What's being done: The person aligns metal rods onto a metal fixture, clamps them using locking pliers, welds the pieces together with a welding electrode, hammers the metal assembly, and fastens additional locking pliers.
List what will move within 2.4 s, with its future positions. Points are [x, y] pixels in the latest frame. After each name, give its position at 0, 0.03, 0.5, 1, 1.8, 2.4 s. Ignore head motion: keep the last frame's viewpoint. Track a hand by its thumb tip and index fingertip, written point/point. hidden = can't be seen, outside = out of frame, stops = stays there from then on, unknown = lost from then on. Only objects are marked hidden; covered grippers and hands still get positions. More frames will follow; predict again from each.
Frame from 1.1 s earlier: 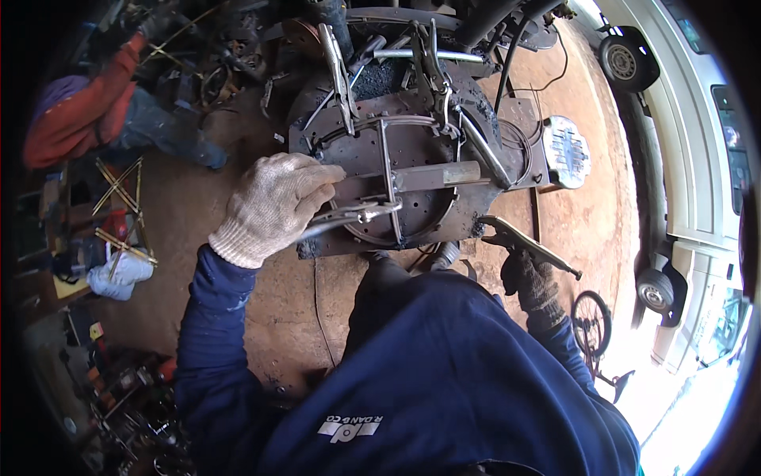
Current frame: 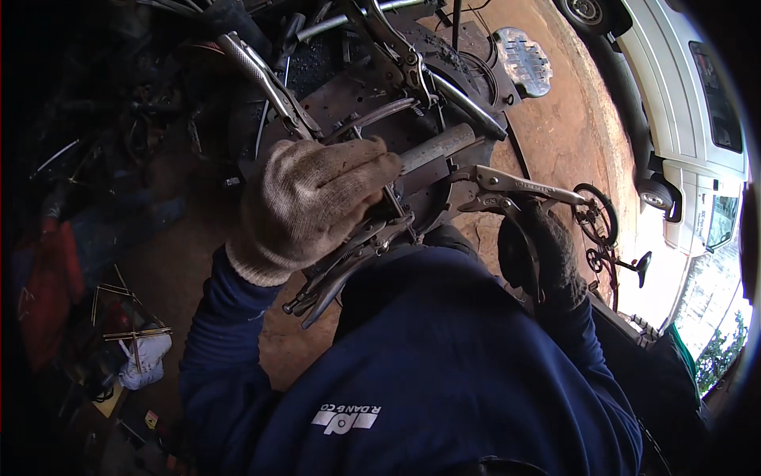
locking pliers with red-tipped handle: [514, 194] [509, 190] [513, 157] [509, 174] [214, 241] [233, 185]
left hand: [376, 193]/[400, 162] [392, 193]/[419, 154] [446, 174]/[473, 133] [447, 189]/[479, 156] [265, 244]/[243, 193] [268, 189]/[255, 165]
right hand: [528, 204]/[505, 229] [524, 202]/[502, 225] [643, 193]/[578, 136] [537, 274]/[562, 126] [466, 110]/[476, 100] [457, 114]/[461, 96]

